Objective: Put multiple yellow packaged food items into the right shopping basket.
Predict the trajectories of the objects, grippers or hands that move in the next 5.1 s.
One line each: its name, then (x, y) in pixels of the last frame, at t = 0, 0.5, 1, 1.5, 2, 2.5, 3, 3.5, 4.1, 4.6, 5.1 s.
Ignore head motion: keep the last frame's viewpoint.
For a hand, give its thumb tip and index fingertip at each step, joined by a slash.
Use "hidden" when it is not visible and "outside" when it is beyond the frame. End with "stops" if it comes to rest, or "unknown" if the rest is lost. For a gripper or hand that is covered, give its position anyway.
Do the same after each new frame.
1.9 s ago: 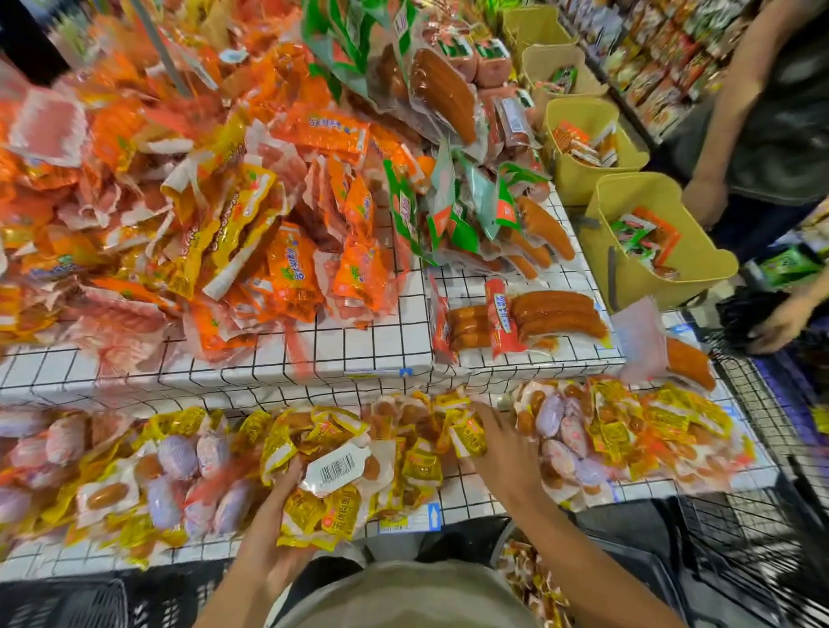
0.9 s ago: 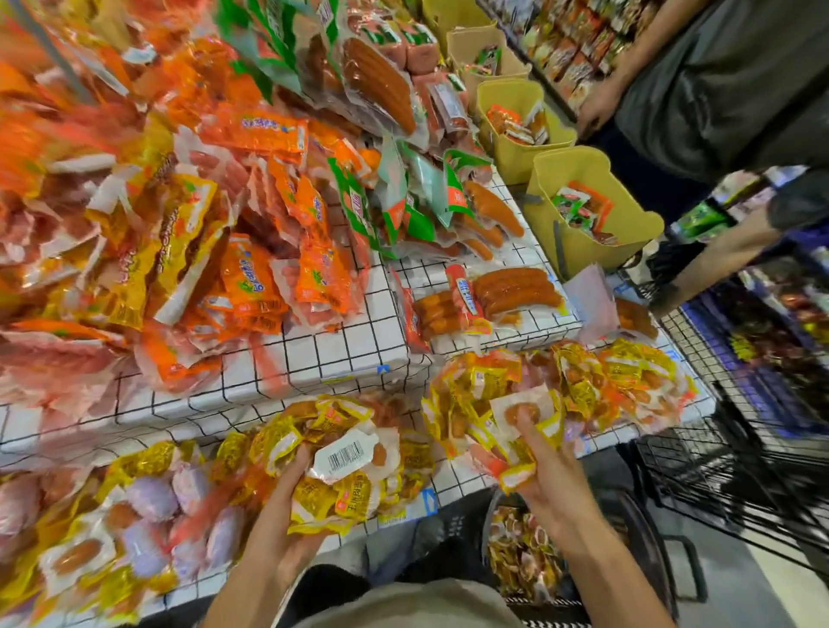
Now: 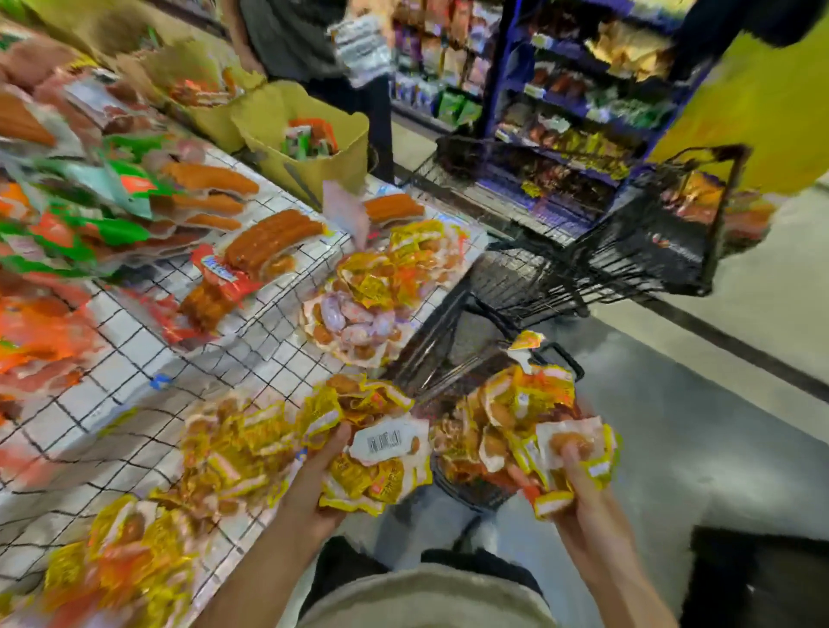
net bag of yellow snack packets with barcode tag: (367, 440) (451, 442) (429, 447) (438, 434) (482, 406) (466, 417) (454, 425) (454, 425) (454, 425) hidden hidden
net bag of yellow snack packets: (534, 430) (689, 459) (537, 428) (509, 420) (509, 427) (507, 424) (511, 420) (511, 420) hidden hidden hidden
left hand: (348, 432)/(368, 426) (502, 405)/(512, 407) (470, 403)/(476, 400) (476, 403)/(476, 401) (501, 389)/(501, 392) (483, 419)/(478, 407) (494, 432)/(496, 412) (517, 488)/(511, 445) (360, 499)/(343, 456) (198, 558)/(187, 515) (194, 538)/(164, 511)
right hand: (557, 441)/(546, 418) (710, 470)/(690, 462) (540, 434)/(539, 438) (512, 416)/(517, 425) (499, 441)/(501, 443) (501, 440)/(501, 438) (520, 453)/(521, 433) (575, 501)/(569, 463) (452, 463)/(436, 423) (321, 476)/(301, 441) (253, 450)/(234, 412)

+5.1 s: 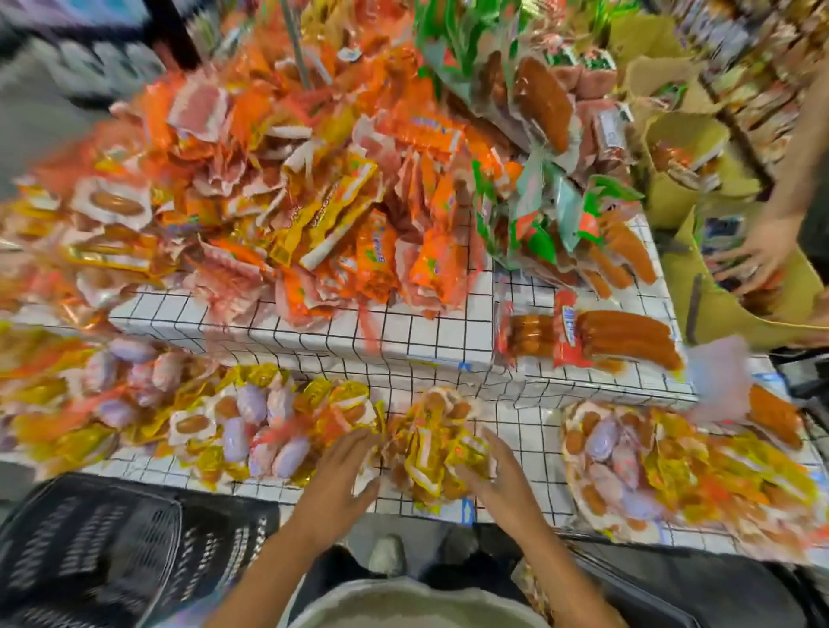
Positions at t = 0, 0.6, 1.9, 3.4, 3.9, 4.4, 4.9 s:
net bag of yellow snack packets: (339, 414) (339, 414) (347, 422) (380, 426) (376, 425) (373, 454) (416, 519)
net bag of yellow snack packets: (434, 447) (425, 447) (424, 442) (470, 448) (488, 471) (470, 560) outside
left hand: (378, 479)/(383, 439) (331, 495)/(304, 489) (345, 434)/(340, 457) (400, 410)/(350, 437) (375, 432)/(368, 418) (358, 462)/(367, 448) (400, 529)/(411, 510)
right hand: (457, 471)/(473, 430) (418, 414)/(440, 428) (432, 429)/(447, 418) (450, 428)/(474, 413) (499, 472)/(496, 452) (474, 552)/(482, 535) outside

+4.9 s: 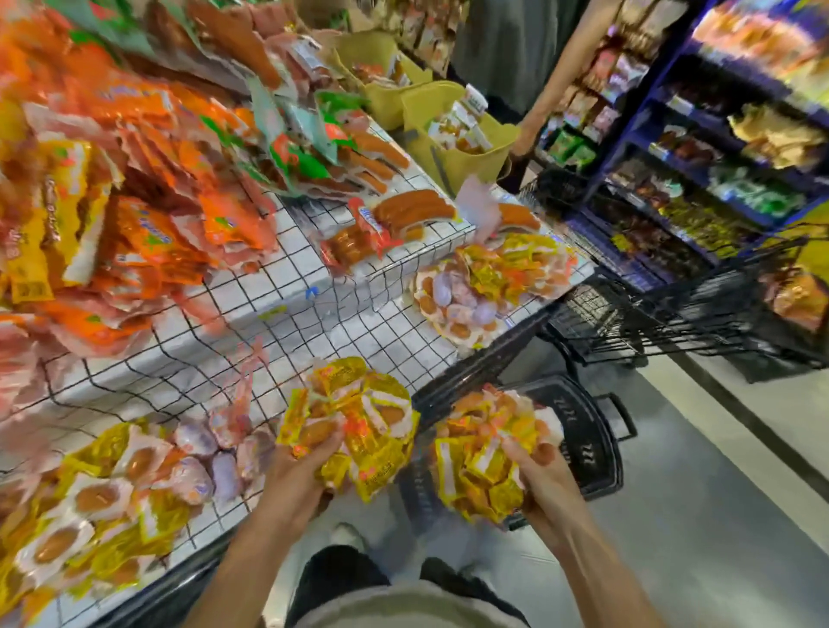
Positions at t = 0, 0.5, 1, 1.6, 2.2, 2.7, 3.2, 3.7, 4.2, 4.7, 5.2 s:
net bag of yellow snack packets: (350, 425) (459, 442) (544, 421) (524, 410) (494, 435) (477, 451) stops
net bag of yellow snack packets: (490, 453) (607, 480) (660, 492) (591, 473) (528, 469) (499, 479) stops
left hand: (341, 435)/(342, 421) (463, 452)/(456, 430) (556, 421)/(547, 408) (535, 407)/(533, 404) (502, 433)/(496, 423) (471, 455)/(468, 437) (521, 433)/(523, 414) (618, 442)/(602, 413) (584, 452)/(572, 408) (465, 437)/(450, 388) (453, 386)/(442, 342)
right hand: (498, 446)/(493, 428) (632, 477)/(614, 455) (685, 479)/(683, 465) (602, 453)/(599, 456) (529, 451)/(543, 454) (497, 473)/(514, 479) (559, 452)/(574, 438) (652, 469)/(664, 447) (656, 485)/(655, 447) (565, 422)/(566, 377) (537, 390)/(542, 349)

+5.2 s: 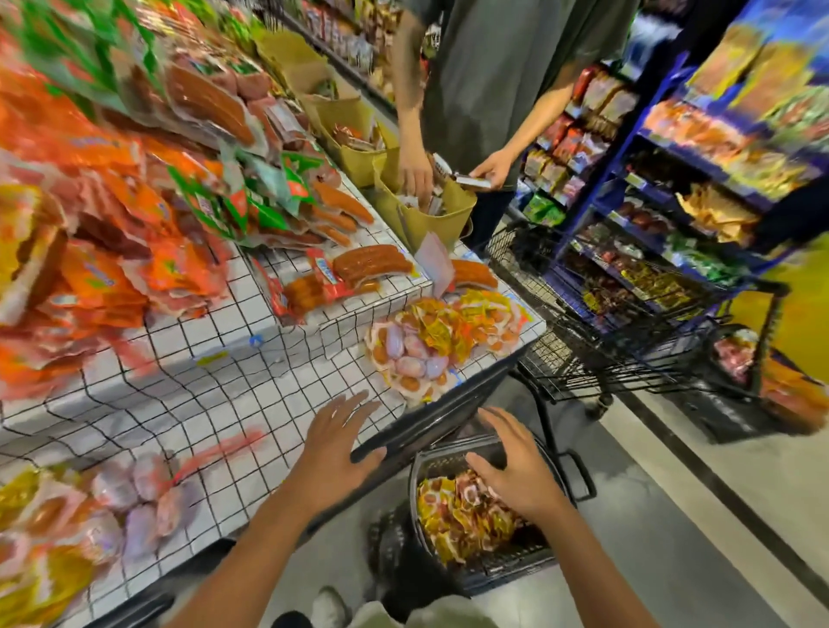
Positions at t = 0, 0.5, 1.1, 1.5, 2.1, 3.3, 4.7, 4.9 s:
net bag of yellow snack packets: (438, 329) (438, 329) (438, 324) (444, 323) (439, 325) (417, 327) (461, 405) (506, 435)
net bag of yellow snack packets: (492, 320) (492, 320) (489, 313) (489, 316) (490, 317) (494, 332) (573, 475) (620, 500)
left hand: (384, 444)/(379, 397) (441, 347)/(414, 316) (449, 325)/(398, 313) (454, 317)/(426, 301) (426, 307)/(413, 298) (399, 308)/(389, 305) (443, 389)/(452, 371) (497, 417)/(491, 403)
right hand: (469, 451)/(479, 408) (496, 364)/(504, 334) (485, 339)/(492, 319) (483, 343)/(493, 316) (500, 316)/(518, 306) (503, 322)/(506, 325) (597, 472)/(580, 475) (638, 495)/(625, 497)

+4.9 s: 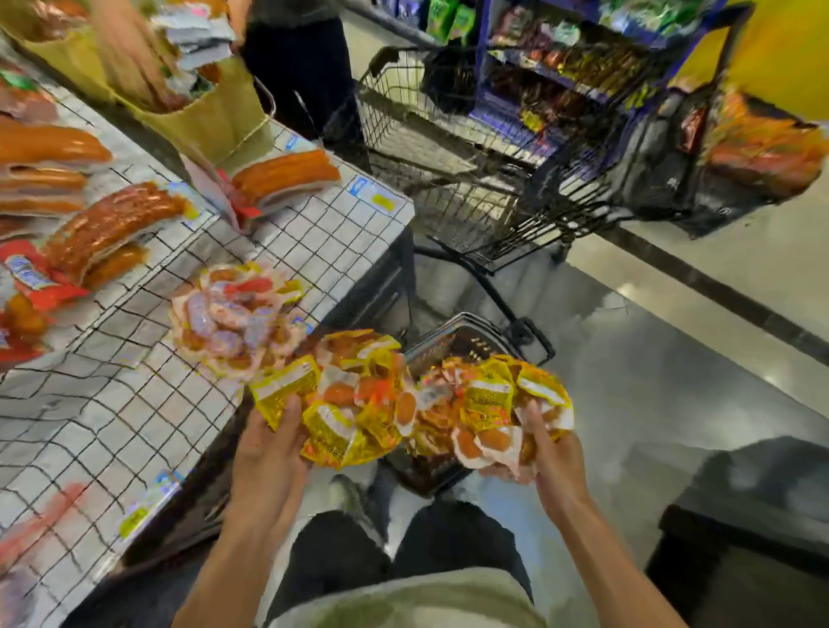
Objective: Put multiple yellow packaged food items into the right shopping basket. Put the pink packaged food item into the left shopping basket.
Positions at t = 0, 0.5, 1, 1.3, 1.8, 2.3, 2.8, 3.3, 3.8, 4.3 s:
net bag of yellow snack packets: (339, 399) (413, 402) (449, 362) (449, 376) (443, 381) (443, 381) (443, 381) (443, 381) (443, 381) hidden
net bag of yellow snack packets: (510, 414) (510, 430) (480, 395) (474, 404) (467, 404) (467, 404) (467, 404) (467, 404) (467, 404) hidden
red net bag of pink packets: (231, 317) (231, 317) (231, 317) (231, 317) (231, 317) (231, 317) (231, 317) (231, 317) (199, 317) (209, 316)
left hand: (295, 399)/(300, 372) (404, 383)/(402, 379) (443, 356)/(445, 353) (436, 380)/(433, 375) (434, 393)/(430, 382) (427, 430)/(412, 393) (312, 495)/(284, 453) (204, 461)/(182, 425) (160, 413)/(141, 380) (140, 432)/(119, 397)
right hand: (527, 404)/(520, 404) (522, 428)/(518, 443) (489, 395)/(493, 395) (478, 417)/(471, 426) (466, 404)/(475, 396) (513, 413)/(514, 385) (451, 445)/(439, 407) (297, 381)/(291, 349) (196, 307)/(208, 295) (213, 278)/(227, 297)

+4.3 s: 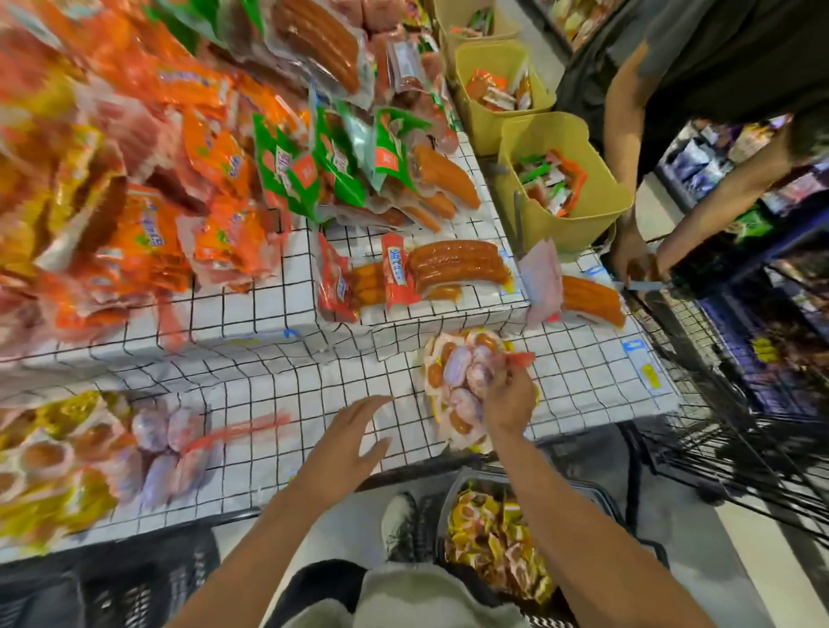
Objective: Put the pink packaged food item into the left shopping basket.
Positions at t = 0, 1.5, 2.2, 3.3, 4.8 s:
red net bag of pink packets: (471, 375) (275, 453) (222, 445) outside (72, 619)
red net bag of pink packets: (162, 453) (163, 448) (88, 508) outside outside
left hand: (387, 438)/(389, 397) (161, 446)/(188, 434) outside/(24, 487) outside outside
right hand: (503, 355)/(493, 370) (288, 401)/(268, 422) (210, 380)/(202, 406) outside (77, 625)/(75, 607)

